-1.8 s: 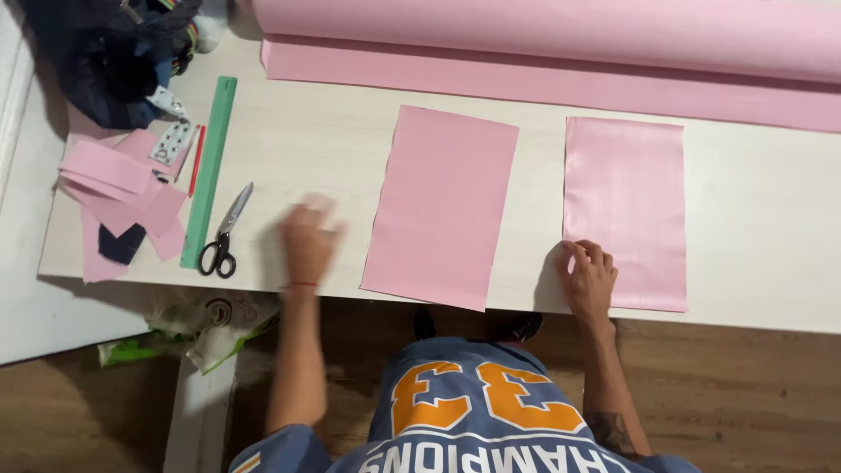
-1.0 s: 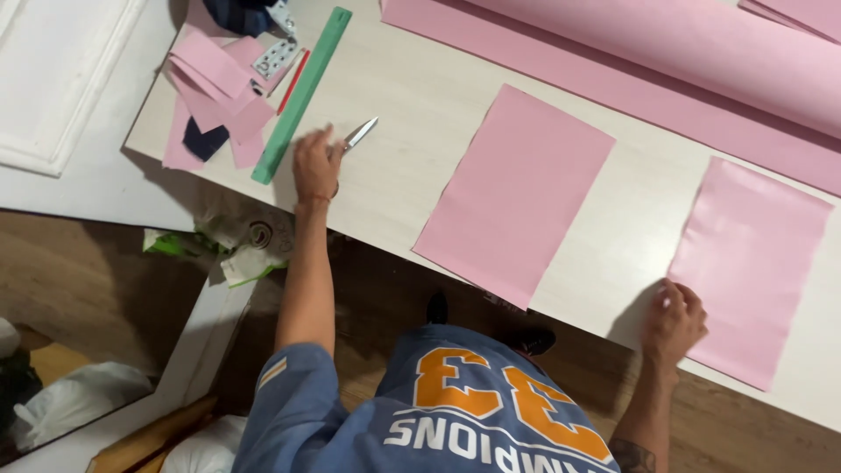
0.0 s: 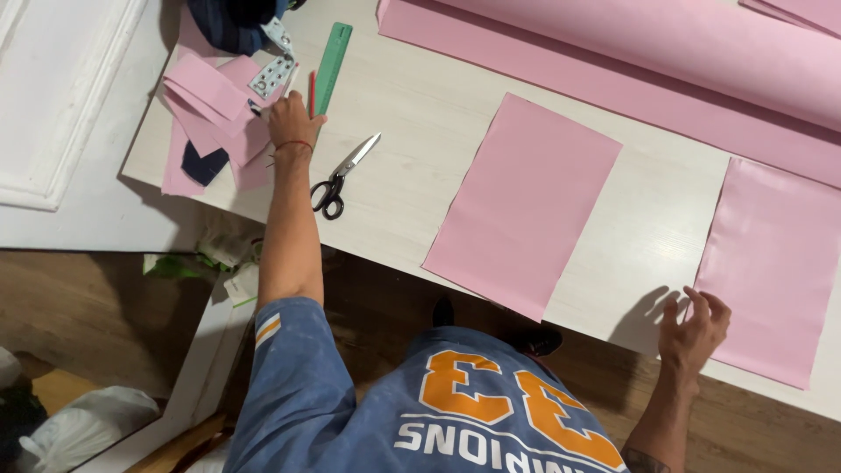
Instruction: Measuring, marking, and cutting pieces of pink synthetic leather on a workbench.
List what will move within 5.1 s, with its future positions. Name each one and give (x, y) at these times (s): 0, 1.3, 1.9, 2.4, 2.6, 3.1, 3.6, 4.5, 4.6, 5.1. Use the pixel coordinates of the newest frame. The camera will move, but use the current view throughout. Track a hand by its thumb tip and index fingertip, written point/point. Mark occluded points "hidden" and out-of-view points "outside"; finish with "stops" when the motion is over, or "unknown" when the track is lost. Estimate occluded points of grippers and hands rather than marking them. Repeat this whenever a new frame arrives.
green plastic ruler: (319, 105) (588, 244) (612, 250) (621, 237) (654, 270) (654, 270) (679, 262) stops
red pencil: (311, 100) (561, 239) (464, 227) (472, 238) (537, 268) (557, 265) (650, 235) (658, 240) (657, 239) (669, 238)
matte pink leather rectangle: (524, 205) (524, 205) (524, 205) (474, 243) (521, 260) stops
left hand: (322, 119)/(302, 107) (560, 257)/(557, 266) (472, 260)/(448, 240) (490, 271)/(459, 257) (524, 294)/(515, 269) (528, 271)/(532, 243) (531, 285)/(546, 229) (544, 285)/(553, 222) stops
right hand: (672, 299)/(683, 290) (552, 258)/(553, 243) (584, 254)/(594, 227) (573, 243)/(583, 208) (538, 271)/(530, 244) (563, 276)/(569, 281) (615, 252)/(640, 248) (627, 250)/(654, 264) (627, 250)/(653, 263) (638, 251)/(660, 237)

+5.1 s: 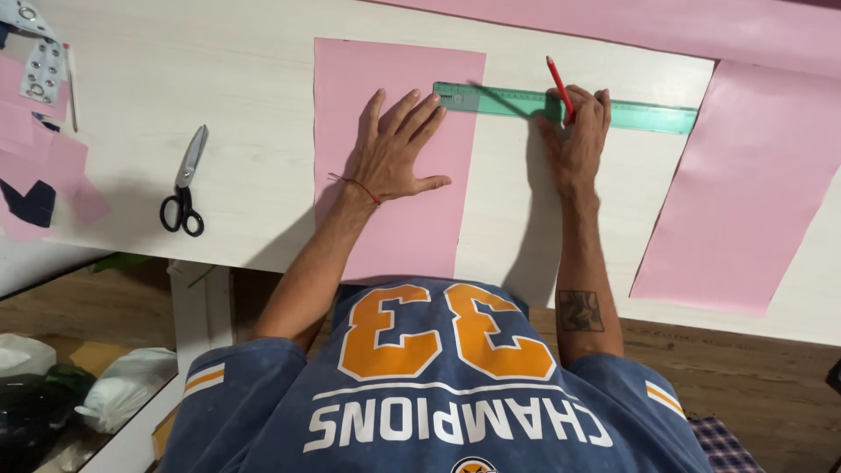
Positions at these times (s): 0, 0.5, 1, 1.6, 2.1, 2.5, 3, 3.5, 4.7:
red pencil: (561, 89) (621, 48) (638, 38) (493, 47) (489, 63) (533, 40) (598, 109) (591, 105) (578, 109)
right hand: (537, 116)/(553, 92) (607, 88)/(593, 68) (670, 50)/(661, 45) (479, 41)/(483, 34) (456, 67)/(467, 58) (489, 32)/(510, 33) (548, 108)/(560, 84) (544, 106)/(555, 87) (576, 91)/(569, 56)

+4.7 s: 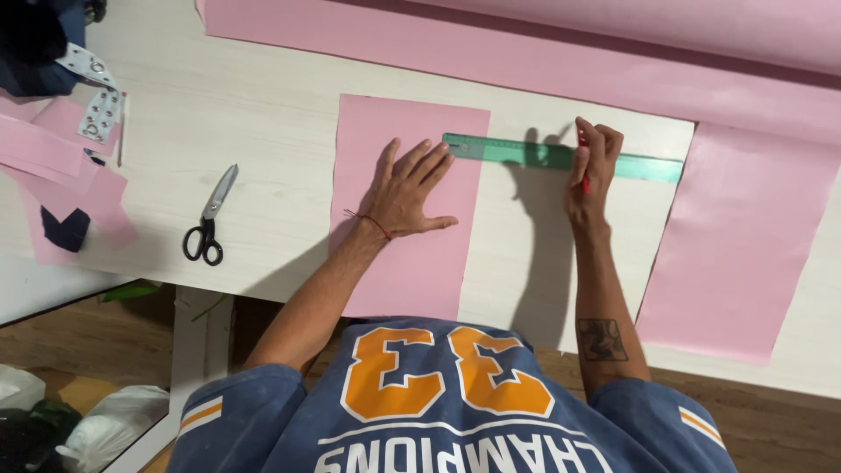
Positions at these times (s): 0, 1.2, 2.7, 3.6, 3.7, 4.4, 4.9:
green plastic ruler: (562, 158) (562, 158) (541, 219) (548, 250) stops
red pencil: (583, 164) (496, 130) (527, 253) (525, 275) stops
matte pink leather rectangle: (405, 210) (405, 210) (407, 172) stops
left hand: (456, 222)/(450, 156) (461, 226)/(455, 156) (455, 164)/(449, 121) (457, 268)/(453, 245) stops
right hand: (581, 148)/(575, 119) (466, 138)/(481, 132) (510, 231)/(507, 214) (512, 255)/(516, 241) stops

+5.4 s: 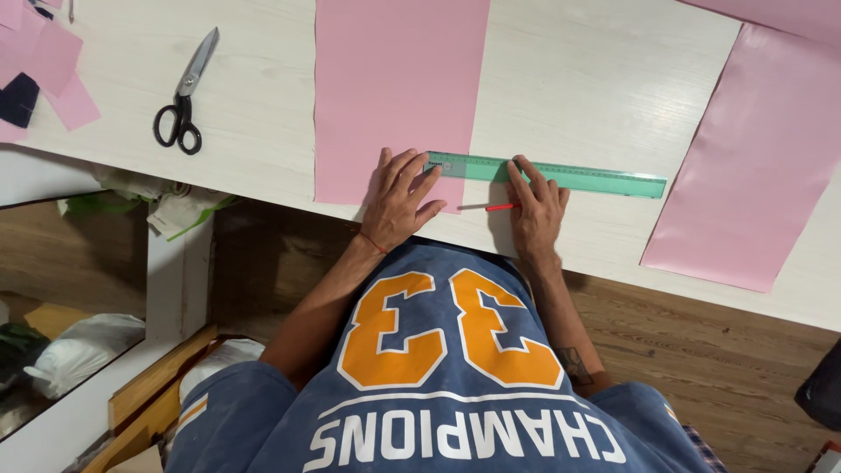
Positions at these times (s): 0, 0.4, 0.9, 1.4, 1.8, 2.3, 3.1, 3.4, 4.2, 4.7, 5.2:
green plastic ruler: (545, 175) (542, 169) (542, 169) (542, 169) (542, 169) (542, 169) (469, 129) (473, 133) (394, 100) (397, 131) (420, 84)
red pencil: (513, 206) (519, 149) (477, 146) (472, 145) (472, 145) (560, 146) (433, 139) (444, 94) (480, 132) (468, 165) (480, 153)
matte pink leather rectangle: (397, 84) (397, 84) (397, 84) (397, 84) (397, 84) (397, 84) (397, 84) (397, 84) (400, 65) (413, 101) (400, 90)
left hand: (449, 200)/(439, 168) (449, 199)/(439, 169) (448, 195)/(437, 168) (447, 194)/(437, 167) (448, 194)/(438, 167) (447, 197)/(439, 167) (447, 209)/(427, 193) (437, 207)/(432, 187) (417, 146)/(400, 105) (420, 178)/(402, 132) (417, 162)/(418, 75)
right hand: (509, 180)/(508, 162) (486, 129)/(484, 155) (440, 155)/(452, 147) (440, 155)/(452, 149) (440, 154)/(451, 148) (535, 115)/(517, 109) (447, 127)/(450, 118) (439, 97)/(409, 70) (495, 119)/(462, 102) (469, 147)/(454, 106) (481, 131)/(464, 95)

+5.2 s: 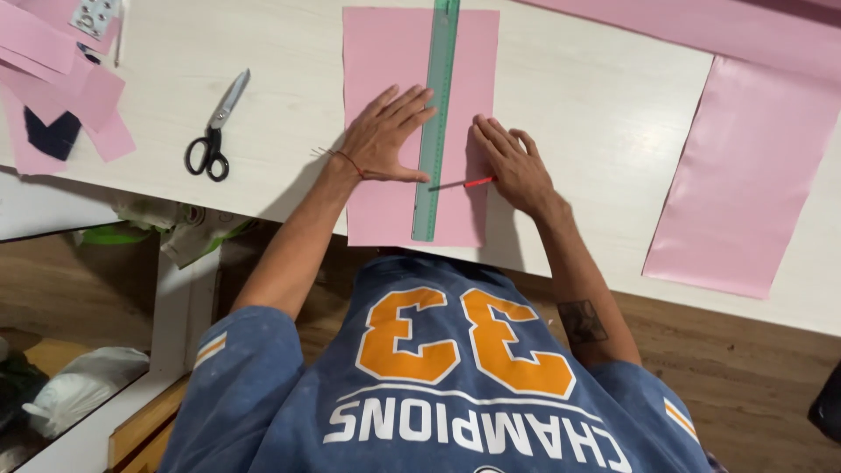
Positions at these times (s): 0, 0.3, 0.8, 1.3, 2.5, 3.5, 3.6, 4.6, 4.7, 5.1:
red pencil: (488, 180) (484, 167) (480, 169) (485, 173) (561, 125) (524, 136) (525, 137) (462, 49) (457, 45) (451, 29)
right hand: (490, 160)/(475, 127) (482, 156)/(474, 122) (479, 157)/(472, 122) (481, 156)/(473, 120) (589, 89)/(539, 93) (558, 101)/(529, 114) (558, 102)/(529, 113) (468, 36)/(474, 33) (464, 36)/(472, 33) (462, 15)/(472, 2)

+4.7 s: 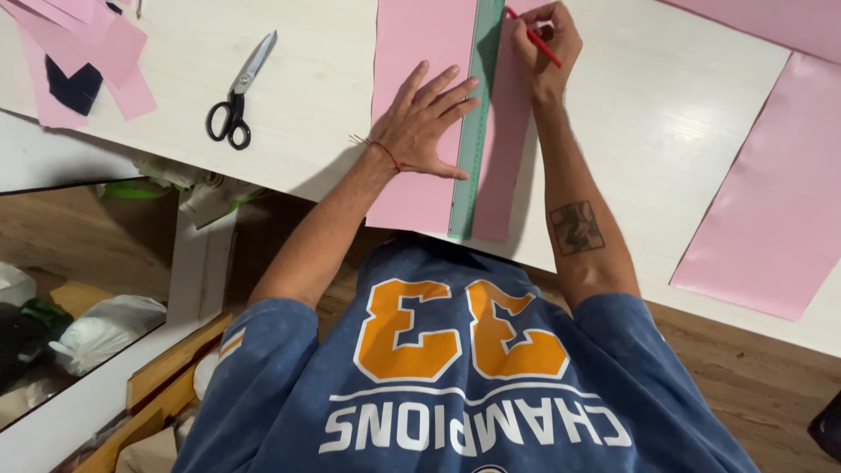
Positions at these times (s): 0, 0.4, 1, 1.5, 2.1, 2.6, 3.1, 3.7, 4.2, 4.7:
black-handled scissors: (238, 93) (238, 93) (238, 93) (238, 93) (252, 97) (233, 127) (456, 221) (484, 277) (481, 264) (476, 260)
green plastic ruler: (476, 112) (476, 112) (476, 112) (463, 109) (310, 82) stops
red pencil: (534, 37) (527, 18) (506, 260) (529, 263) (642, 157) (682, 154) stops
left hand: (466, 184)/(478, 98) (467, 188)/(481, 102) (467, 187)/(480, 103) (451, 180)/(459, 96) (271, 110)/(253, 78) (243, 124)/(239, 107) (467, 226)/(465, 198) (457, 218)/(455, 213) (479, 207)/(471, 214) (477, 206)/(472, 213)
right hand: (516, 25)/(525, 22) (518, 2)/outside (485, 258)/(489, 254) (508, 234)/(495, 202) (632, 157)/(637, 142) (546, 189)/(542, 174) (497, 258)/(511, 239) (472, 310)/(463, 306) (470, 280)/(461, 286) (464, 281)/(458, 284)

